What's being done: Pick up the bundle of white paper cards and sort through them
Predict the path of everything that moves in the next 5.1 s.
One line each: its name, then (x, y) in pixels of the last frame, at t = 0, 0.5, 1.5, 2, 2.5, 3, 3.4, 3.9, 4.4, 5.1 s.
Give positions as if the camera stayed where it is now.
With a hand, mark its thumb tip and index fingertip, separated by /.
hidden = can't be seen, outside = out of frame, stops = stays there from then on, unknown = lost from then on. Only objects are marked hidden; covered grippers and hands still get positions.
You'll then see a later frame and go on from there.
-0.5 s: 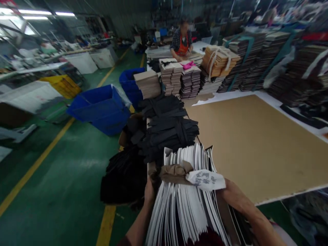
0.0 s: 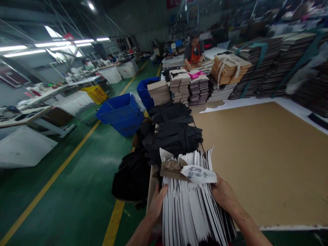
tied bundle of white paper cards: (190, 195) (197, 196) (175, 189) (189, 185) (184, 174) (185, 163) stops
right hand: (212, 185)/(206, 174) (226, 187)/(222, 176) (195, 201)/(201, 180) (210, 202)/(215, 184) (216, 203)/(213, 187) (209, 148)/(208, 149) (209, 147)/(208, 149) (206, 148)/(206, 148) (206, 149)/(206, 147) (209, 150)/(204, 151)

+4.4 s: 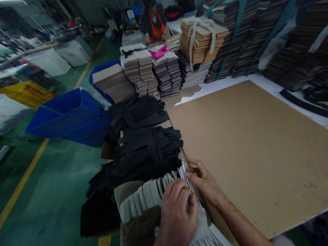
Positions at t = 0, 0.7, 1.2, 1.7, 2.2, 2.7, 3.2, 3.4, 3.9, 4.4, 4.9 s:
right hand: (187, 173)/(188, 163) (193, 175)/(186, 178) (187, 177)/(185, 177) (191, 176)/(185, 170) (189, 177)/(183, 180) (185, 176)/(185, 184) (185, 175)/(185, 184) (185, 175)/(185, 183) (186, 174)/(187, 184) (192, 175)/(183, 171) (191, 175)/(185, 170)

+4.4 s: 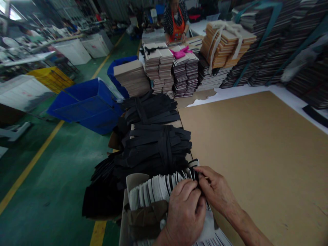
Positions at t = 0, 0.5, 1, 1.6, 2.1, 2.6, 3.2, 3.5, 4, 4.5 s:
tied bundle of white paper cards: (167, 208) (167, 211) (167, 212) (168, 212) (169, 215) (173, 217) stops
left hand: (200, 197)/(205, 194) (200, 198)/(205, 196) (200, 198)/(204, 196) (194, 199)/(203, 196) (188, 209)/(194, 200) (199, 233)/(203, 205) (201, 226)/(201, 200) (202, 227)/(202, 202) (202, 227)/(202, 201) (196, 224)/(200, 198)
right hand: (202, 177)/(192, 171) (200, 177)/(194, 170) (195, 176)/(193, 176) (202, 182)/(194, 183) (203, 184)/(194, 183) (202, 183)/(193, 183) (200, 183)/(193, 185) (198, 184)/(193, 184) (203, 185)/(196, 170) (203, 186)/(194, 187)

